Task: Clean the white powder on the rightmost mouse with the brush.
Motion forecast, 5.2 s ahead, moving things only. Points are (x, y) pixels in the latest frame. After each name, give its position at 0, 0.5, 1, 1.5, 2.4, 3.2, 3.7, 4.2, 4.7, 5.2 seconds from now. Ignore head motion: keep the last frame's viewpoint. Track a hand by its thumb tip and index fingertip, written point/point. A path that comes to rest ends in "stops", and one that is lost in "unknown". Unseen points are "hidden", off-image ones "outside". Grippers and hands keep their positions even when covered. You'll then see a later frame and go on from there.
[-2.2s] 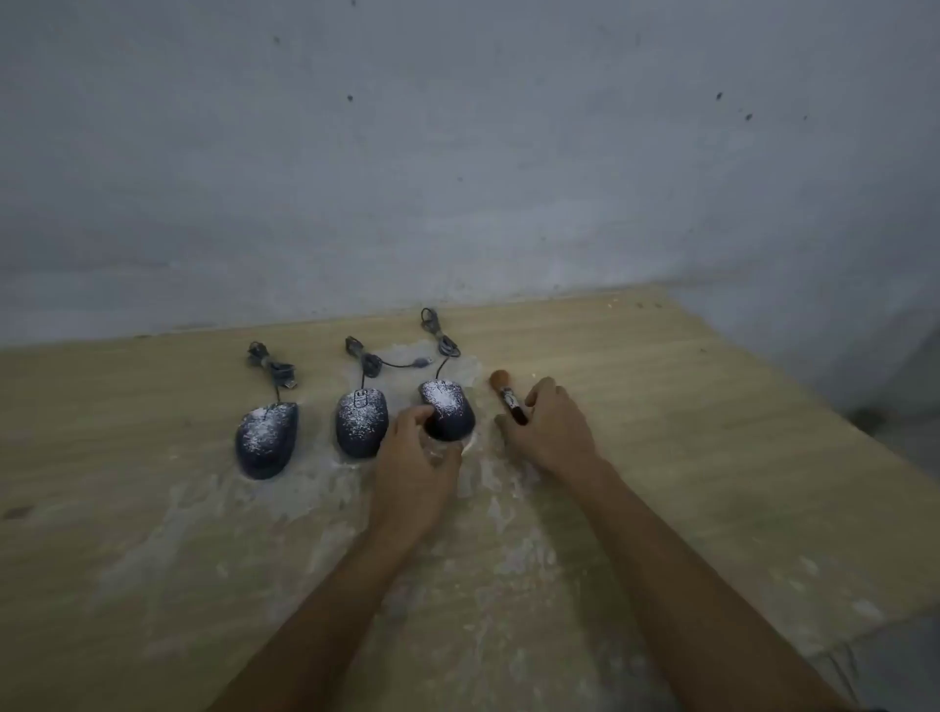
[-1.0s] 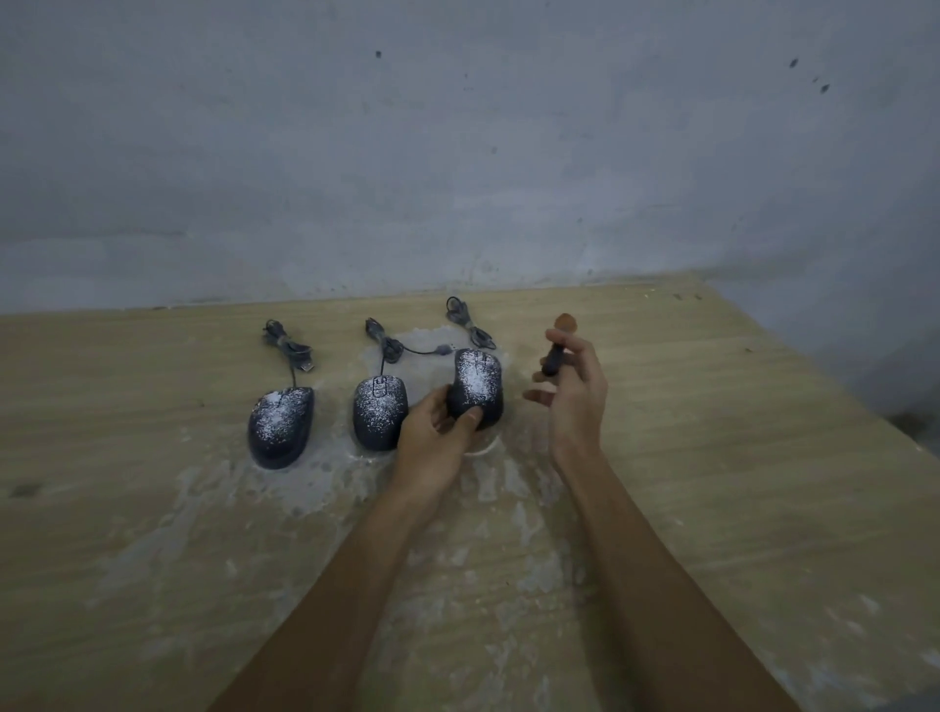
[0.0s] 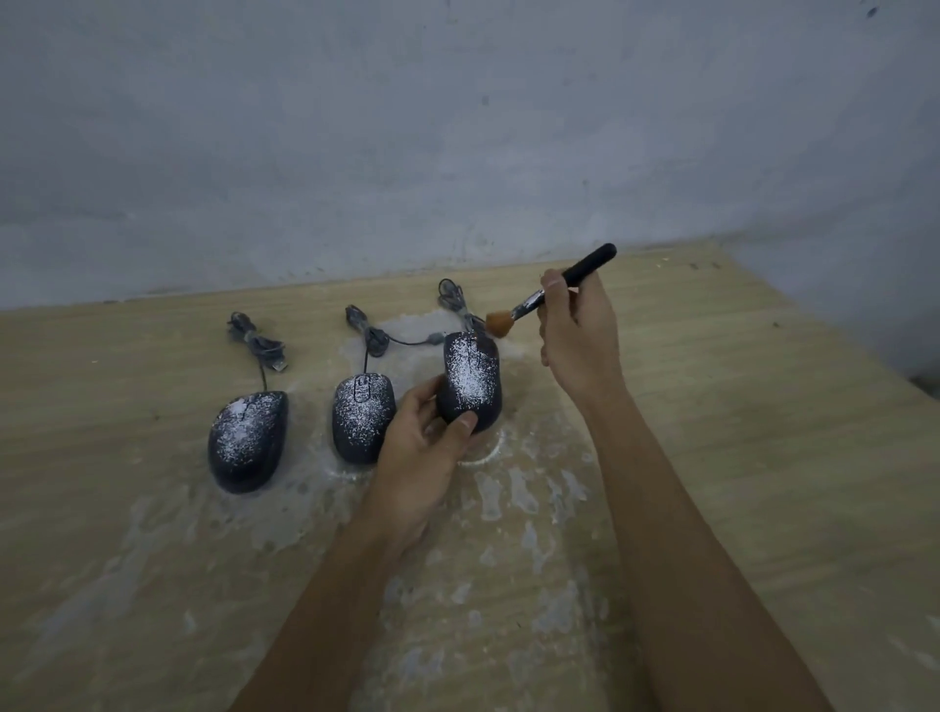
black-handled brush with orange bristles: (551, 289) (547, 296) (559, 293) (554, 296) (526, 285) (489, 291) (548, 275) (539, 294) (554, 304) (548, 289)
right hand: (551, 273)/(547, 289) (551, 286)/(538, 298) (558, 285)/(545, 299) (553, 284)/(542, 302) (523, 274)/(516, 291) (489, 277)/(484, 292) (547, 263)/(538, 283) (543, 287)/(516, 297) (549, 295)/(532, 310) (543, 284)/(524, 297)

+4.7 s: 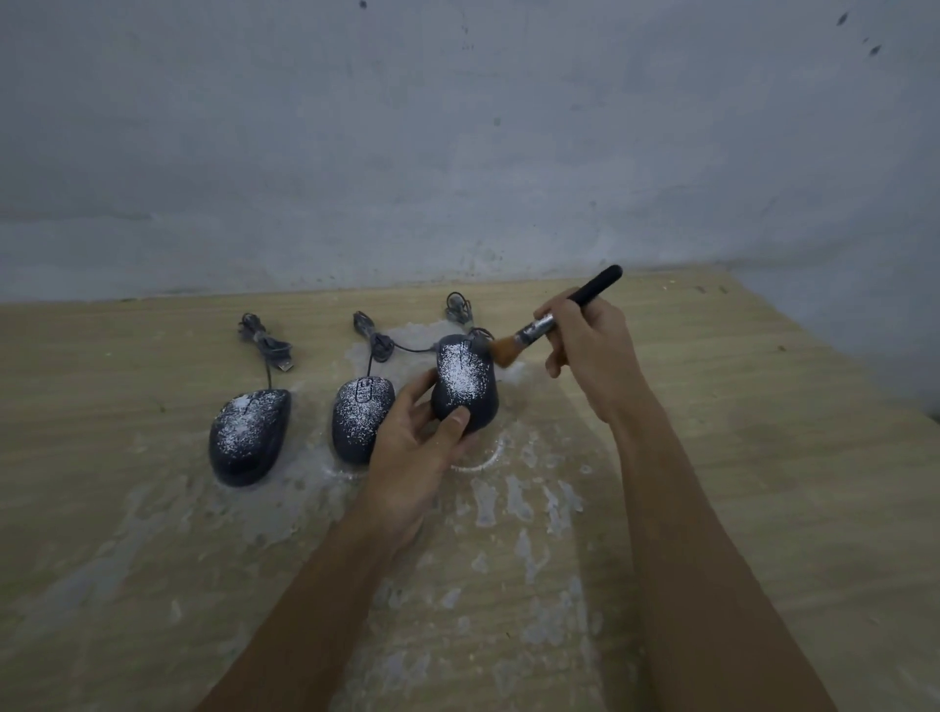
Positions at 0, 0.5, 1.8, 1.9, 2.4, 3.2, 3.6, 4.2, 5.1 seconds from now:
black-handled brush with orange bristles: (557, 314) (551, 298) (557, 319) (560, 307) (550, 314) (547, 290) (533, 295) (524, 295) (543, 293)
right hand: (552, 305)/(535, 319) (547, 294)/(527, 306) (554, 306)/(537, 324) (557, 301)/(537, 314) (547, 303)/(530, 319) (540, 285)/(531, 303) (528, 286)/(514, 300) (519, 286)/(505, 297) (535, 286)/(520, 298)

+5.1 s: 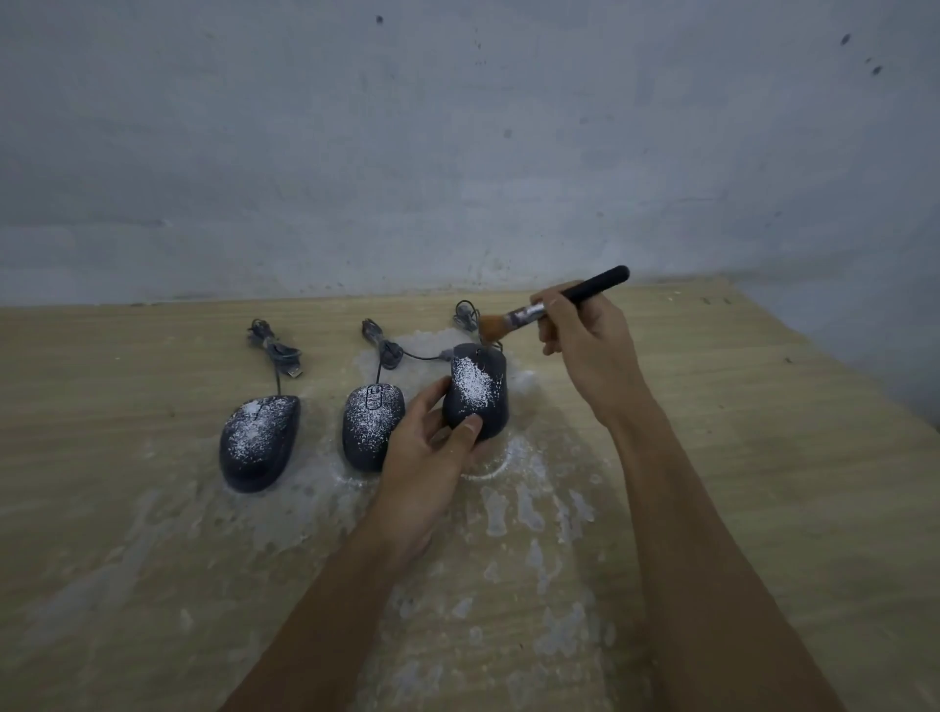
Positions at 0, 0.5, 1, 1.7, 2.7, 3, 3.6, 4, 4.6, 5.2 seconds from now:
black-handled brush with orange bristles: (554, 302) (567, 345) (571, 367) (582, 356) (563, 351) (575, 349) (584, 333) (576, 344) (588, 363) (577, 373)
right hand: (546, 296)/(531, 307) (564, 339)/(542, 344) (568, 351)/(552, 362) (576, 344)/(561, 355) (553, 338)/(543, 347) (561, 338)/(553, 346) (571, 323)/(558, 329) (571, 337)/(553, 351) (584, 348)/(566, 364) (572, 354)/(558, 369)

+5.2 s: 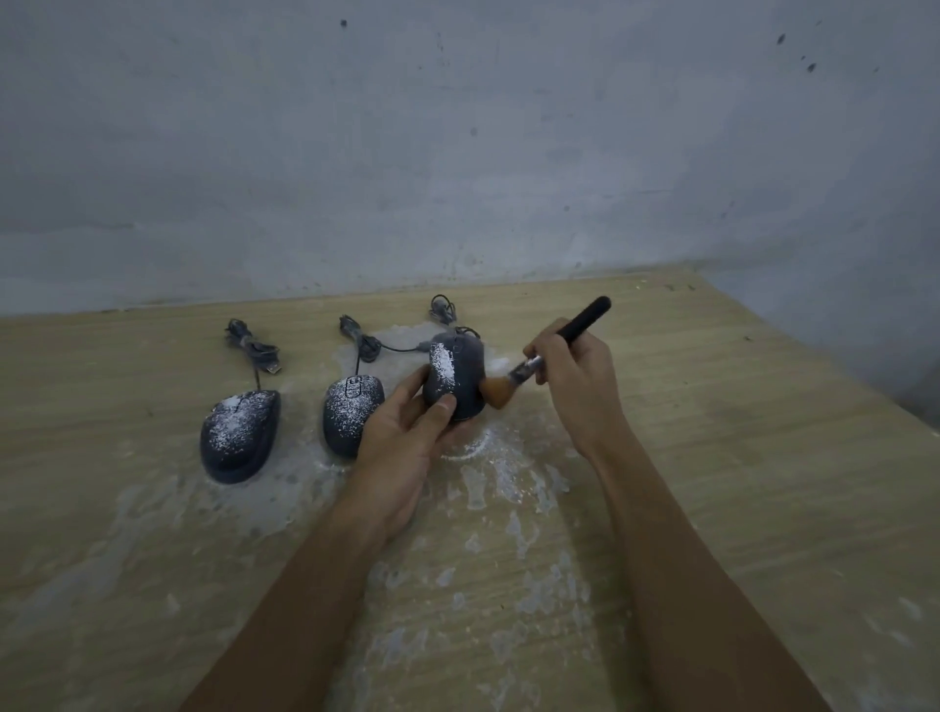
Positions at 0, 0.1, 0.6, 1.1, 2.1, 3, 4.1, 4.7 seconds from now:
black-handled brush with orange bristles: (546, 351) (554, 334) (533, 346) (534, 324) (514, 322) (522, 322) (523, 349) (527, 340)
black wired computer mouse: (455, 376) (458, 377) (458, 378) (461, 377) (472, 385) (470, 383) (466, 380) (460, 377)
left hand: (448, 401)/(434, 364) (451, 402)/(435, 364) (454, 417)/(431, 368) (460, 414)/(433, 368) (466, 421)/(445, 370) (463, 420)/(445, 369) (463, 414)/(453, 377) (430, 393)/(446, 380)
right hand: (541, 334)/(529, 348) (545, 323)/(532, 336) (520, 333)/(511, 346) (522, 318)/(513, 327) (504, 318)/(493, 314) (515, 314)/(507, 323) (509, 336)/(502, 350) (511, 334)/(504, 347)

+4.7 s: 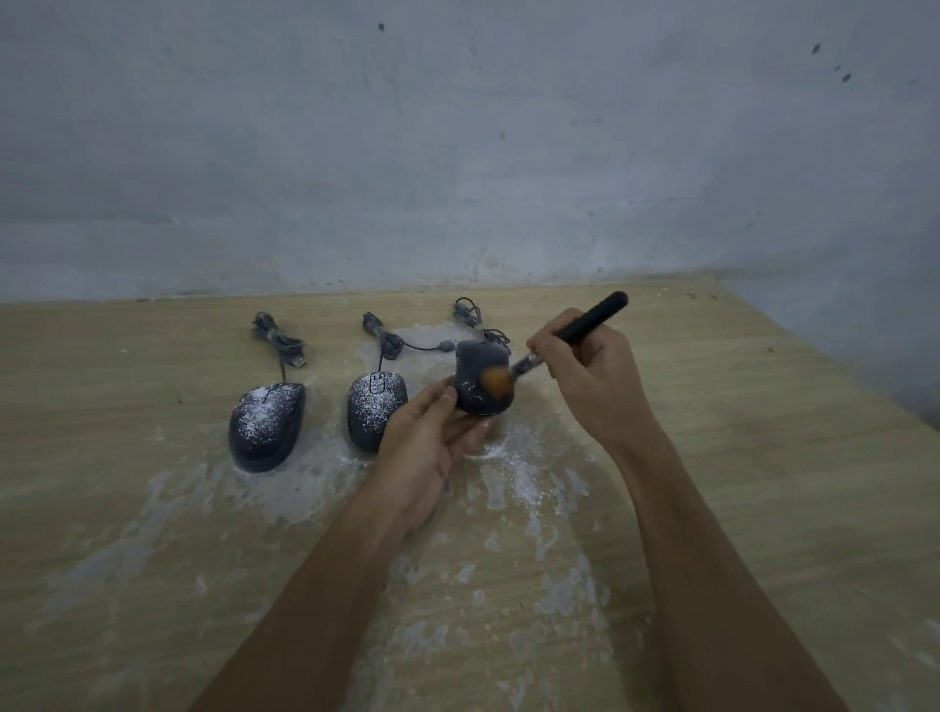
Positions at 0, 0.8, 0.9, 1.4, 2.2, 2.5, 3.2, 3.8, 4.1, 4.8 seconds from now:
black-handled brush with orange bristles: (554, 344) (550, 337) (535, 360) (536, 321) (519, 316) (517, 331) (527, 332) (512, 362) (539, 366) (530, 345)
left hand: (453, 392)/(468, 380) (477, 407)/(478, 375) (480, 409)/(481, 373) (472, 412)/(467, 370) (473, 413)/(468, 373) (474, 410)/(474, 372) (481, 414)/(474, 374) (459, 396)/(478, 381) (455, 398)/(482, 386) (468, 404)/(475, 375)
right hand: (538, 336)/(530, 349) (535, 331)/(525, 342) (517, 353)/(515, 365) (524, 318)/(519, 319) (502, 316)/(499, 318) (500, 328)/(497, 334) (510, 325)/(506, 336) (493, 361)/(493, 372) (520, 360)/(520, 377) (514, 338)/(509, 348)

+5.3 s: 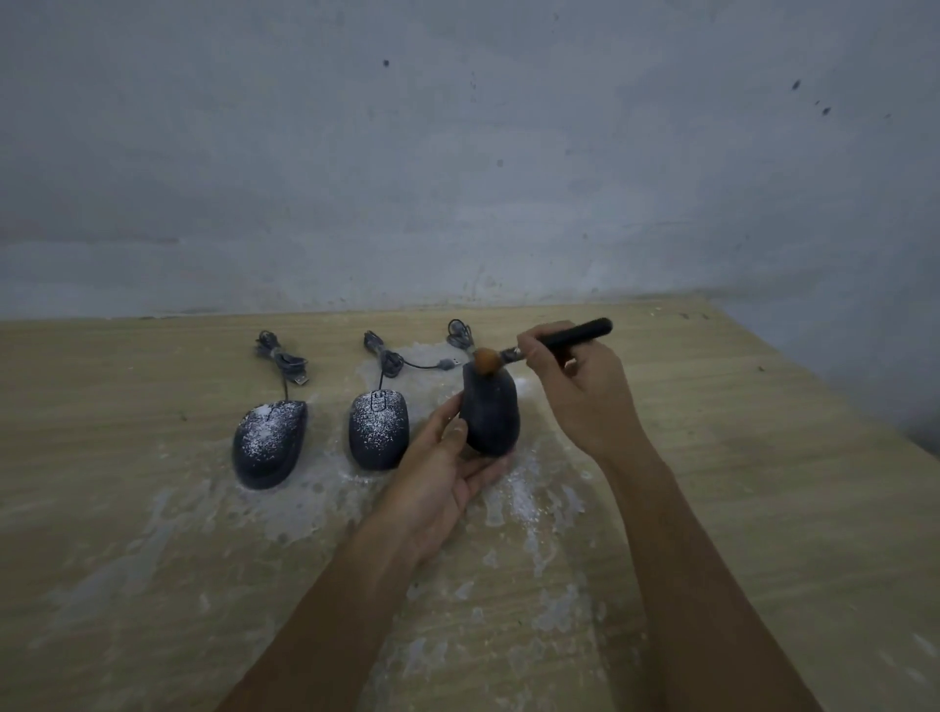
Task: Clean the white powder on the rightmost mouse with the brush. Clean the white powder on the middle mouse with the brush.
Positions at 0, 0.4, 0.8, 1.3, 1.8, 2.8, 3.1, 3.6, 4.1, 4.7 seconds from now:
black-handled brush with orange bristles: (542, 345) (551, 364) (589, 351) (592, 368) (569, 376) (474, 405) (485, 386) (475, 332) (466, 318) (454, 330)
black wired computer mouse: (379, 429) (379, 429) (379, 429) (379, 429) (379, 429) (380, 425) (366, 413) (387, 412) (391, 397) (387, 398)
left hand: (466, 423)/(473, 393) (464, 423)/(473, 397) (467, 427)/(482, 410) (481, 408)/(489, 406) (463, 414)/(482, 434) (411, 435)/(357, 422) (402, 426)/(375, 419) (367, 420)/(377, 407) (371, 419)/(380, 396) (367, 419)/(375, 394)
right hand: (528, 339)/(522, 346) (537, 344)/(531, 362) (580, 334)/(569, 348) (584, 351)/(571, 369) (563, 358)/(549, 378) (463, 392)/(451, 399) (472, 371)/(457, 385) (464, 321)/(455, 342) (454, 310)/(447, 331) (442, 324)/(441, 335)

